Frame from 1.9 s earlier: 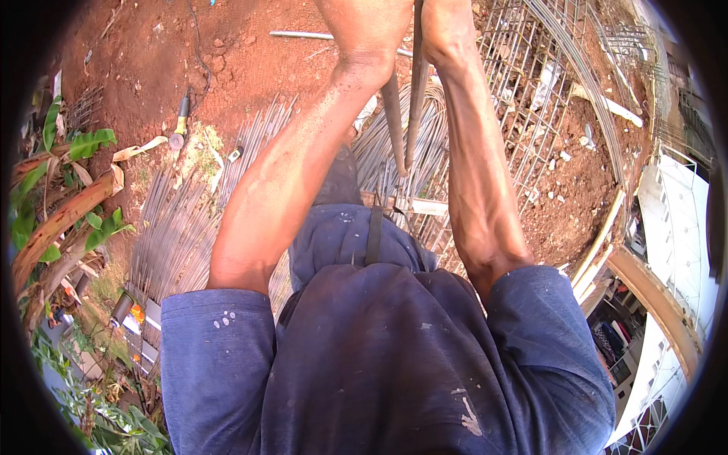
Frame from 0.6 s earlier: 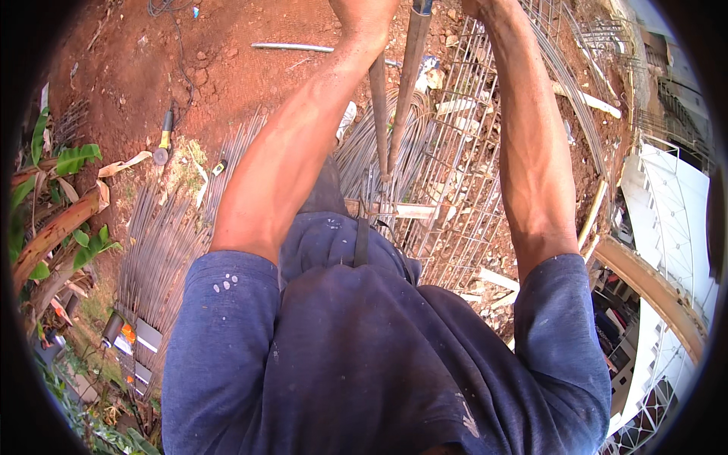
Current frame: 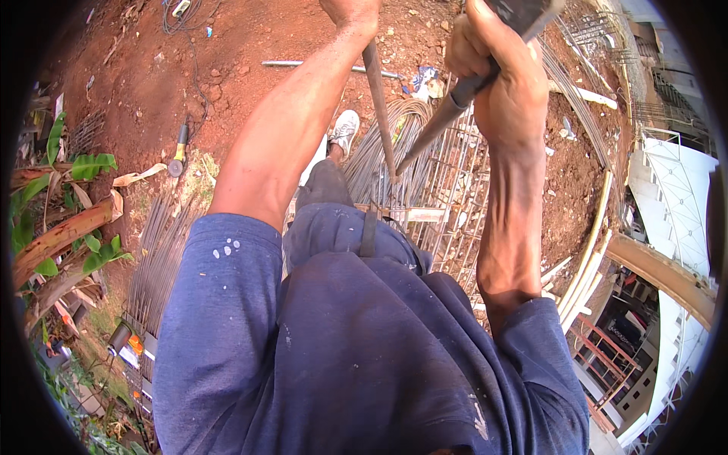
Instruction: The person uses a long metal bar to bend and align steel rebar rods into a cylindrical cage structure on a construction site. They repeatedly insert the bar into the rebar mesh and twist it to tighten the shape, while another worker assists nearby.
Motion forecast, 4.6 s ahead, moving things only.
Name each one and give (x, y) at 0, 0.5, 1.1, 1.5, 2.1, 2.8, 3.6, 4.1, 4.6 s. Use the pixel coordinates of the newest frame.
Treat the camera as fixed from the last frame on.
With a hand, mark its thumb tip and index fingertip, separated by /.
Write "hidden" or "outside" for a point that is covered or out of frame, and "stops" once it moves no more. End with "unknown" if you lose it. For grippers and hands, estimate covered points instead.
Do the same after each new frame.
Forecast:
rusty hollow steel pipe: (375, 85) (383, 67) (374, 59) (368, 54) (386, 74) (408, 78) (366, 161) (277, 90) (250, 49)
rebar bending bar with blue hooked head: (449, 110) (492, 223) (500, 191) (477, 193) (439, 202) (431, 352) (403, 336) (539, 323) (344, 59)
left hand: outside outside outside outside outside outside (421, 109)/(398, 110) outside (260, 28)/(247, 41)
right hand: (488, 20)/(483, 62) (580, 331)/(540, 255) (485, 217)/(455, 169) (445, 194)/(459, 182) (501, 266)/(488, 216) (402, 438)/(407, 429) (506, 383)/(487, 367) unknown

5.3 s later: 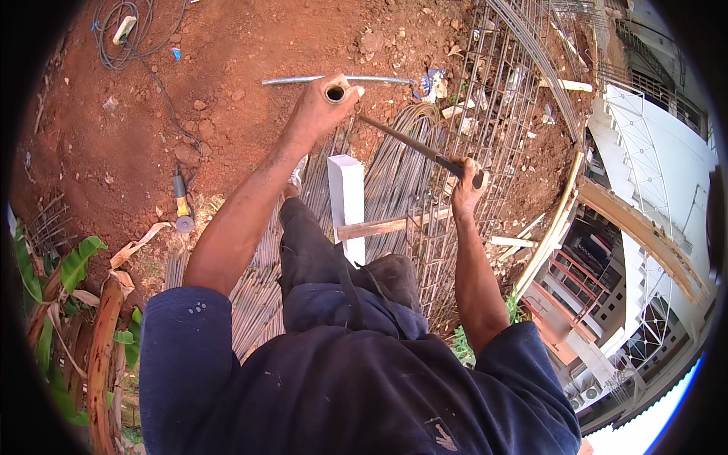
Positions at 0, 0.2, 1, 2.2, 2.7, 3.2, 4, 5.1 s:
rusty hollow steel pipe: (336, 97) (357, 105) (371, 153) (368, 144) (382, 149) (379, 145) (372, 157) (336, 158)
rebar bending bar with blue hooked head: (421, 149) (420, 159) (386, 175) (383, 165) (387, 171) (382, 170) (379, 174) (346, 162)
narrow rebar cage: (435, 279) (435, 279) (435, 279) (435, 279) (435, 279) (435, 279) (435, 279) (417, 294)
left hand: (359, 93)/(343, 100) (378, 105)/(367, 104) (382, 163)/(373, 146) (374, 140)/(372, 141) (390, 150)/(380, 154) (389, 148)/(378, 148) (386, 152)/(373, 151) (330, 150)/(313, 136)
right hand: (469, 160)/(457, 161) (457, 179)/(446, 174) (351, 187)/(363, 176) (365, 226)/(368, 221) (361, 292)/(356, 291) (476, 432)/(468, 441) (472, 452)/(471, 453) (418, 303)/(432, 302)

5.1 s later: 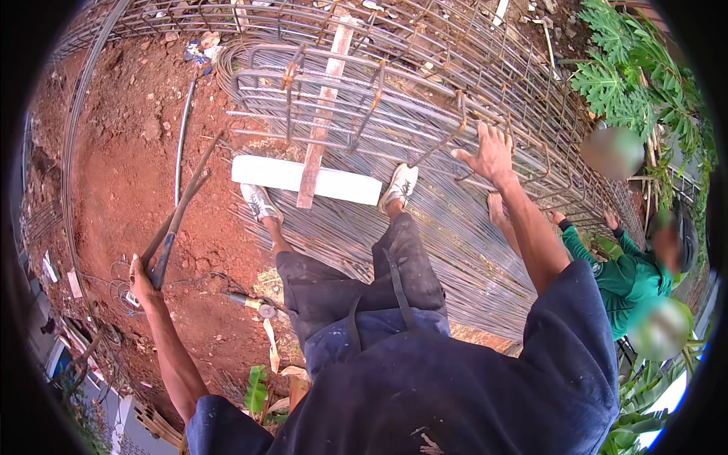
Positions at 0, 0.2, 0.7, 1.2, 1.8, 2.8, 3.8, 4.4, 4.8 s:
rusty hollow steel pipe: (168, 224) (165, 223) (160, 226) (162, 221) (149, 233) (127, 229) (90, 291) hidden hidden
rebar bending bar with blue hooked head: (182, 207) (180, 206) (175, 210) (176, 209) (169, 214) (178, 202) hidden hidden hidden
narrow rebar cage: (455, 136) (448, 113) (435, 119) (435, 140) (419, 130) (429, 118) stops
left hand: (133, 257)/(136, 255) (135, 249)/(139, 248) (130, 251)/(134, 251) (136, 241)/(140, 242) (138, 239)/(140, 237) (122, 218)/(128, 219) (59, 309)/(72, 309) unknown
right hand: (453, 152)/(480, 123) (444, 127)/(460, 122) (434, 139)/(445, 138) (422, 159)/(435, 154) (405, 158)/(417, 144) (177, 205)/(170, 198) unknown

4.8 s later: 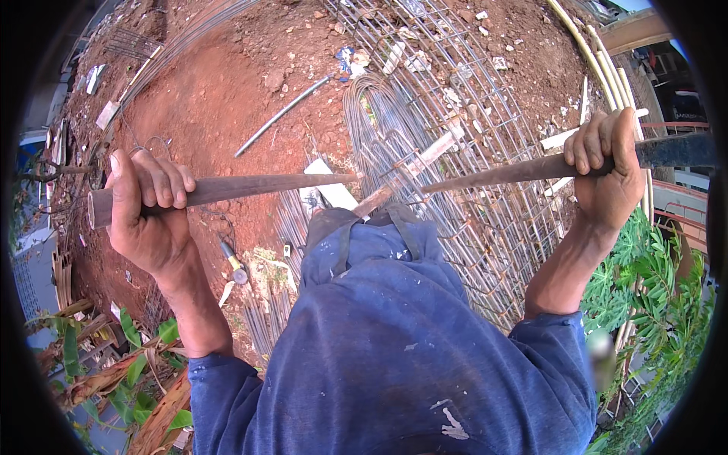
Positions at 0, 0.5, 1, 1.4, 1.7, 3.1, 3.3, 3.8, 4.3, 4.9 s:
rusty hollow steel pipe: (216, 189) (224, 176) (280, 156) (269, 152) (274, 163) (277, 139) (281, 114) (293, 126) (287, 124) (288, 113)
rebar bending bar with blue hooked head: (557, 166) (572, 182) (534, 148) (556, 196) (536, 198) (524, 178) (538, 188) (557, 200) (554, 202) (539, 206)
left hand: (109, 162)/(141, 203) (131, 142)/(146, 172) (169, 86)/(165, 110) (188, 113)/(202, 146) (232, 124)/(247, 156) (239, 84)/(245, 107) (233, 60)/(232, 78) (232, 82)/(240, 99) (220, 77)/(224, 98) (249, 74)/(254, 92)
right hand: (629, 113)/(608, 153) (579, 127)/(556, 174) (536, 113)/(515, 131) (585, 152)/(566, 178) (593, 160)/(573, 183) (582, 129)/(564, 162) (585, 152)/(565, 177) (604, 177)/(579, 198) (602, 181)/(579, 198) (598, 196)/(572, 211)

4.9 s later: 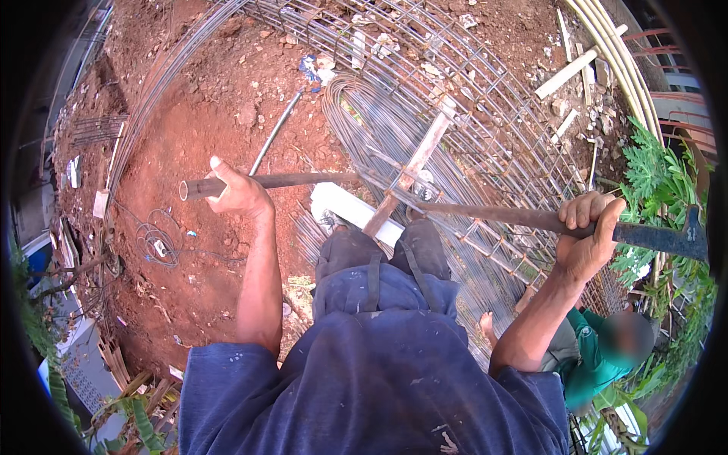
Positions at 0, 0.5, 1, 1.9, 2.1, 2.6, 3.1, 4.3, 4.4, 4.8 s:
rusty hollow steel pipe: (271, 181) (274, 186) (284, 188) (293, 229) (292, 224) (301, 224) (302, 226) (273, 198) (274, 196) (269, 192)
rebar bending bar with blue hooked head: (560, 223) (598, 150) (437, 52) (474, 63) (488, 75) (493, 84) (481, 79) (457, 55) (443, 42) (326, 55)
left hand: (213, 159)/(228, 172) (208, 168)/(219, 180) (224, 168)/(235, 182) (239, 236)/(256, 248) (238, 230)/(256, 244) (249, 230)/(271, 241) (256, 234)/(278, 246) (223, 190)/(239, 205) (225, 187)/(242, 202) (229, 185)/(246, 199)
right hand: (621, 205)/(594, 221) (671, 118)/(641, 145) outside/(448, 36) (534, 11)/(506, 46) (533, 30)/(510, 66) (543, 44)/(519, 76) (512, 39)/(493, 72) (513, 5)/(483, 44) outside/(463, 33) (304, 31)/(326, 54)

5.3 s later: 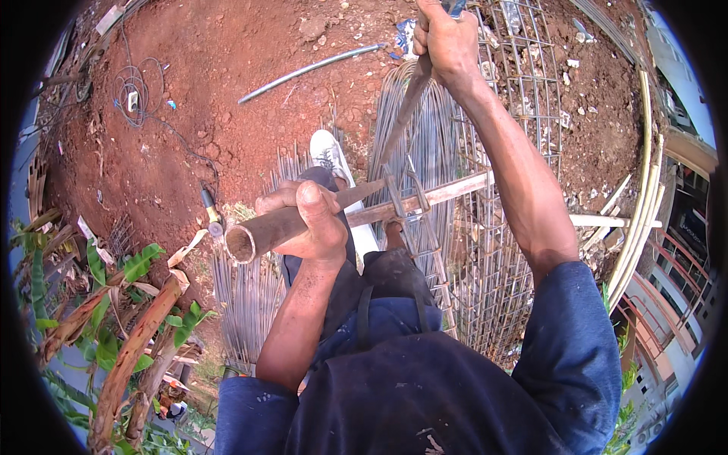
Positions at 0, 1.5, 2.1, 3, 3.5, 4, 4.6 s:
rusty hollow steel pipe: (332, 202) (338, 186) (329, 198) (304, 146) (321, 174) (324, 171) (324, 169)
rebar bending bar with blue hooked head: (423, 71) (368, 86) (365, 88) (348, 17) (368, 63) (380, 69) (370, 74)
left hand: (308, 184)/(296, 197) (254, 242)/(273, 241) (247, 263)/(265, 257) (247, 234)/(260, 223) (233, 231)/(248, 230) stops
right hand: outside/(422, 16) (314, 1)/(319, 2) (298, 0)/(309, 3) outside outside outside outside

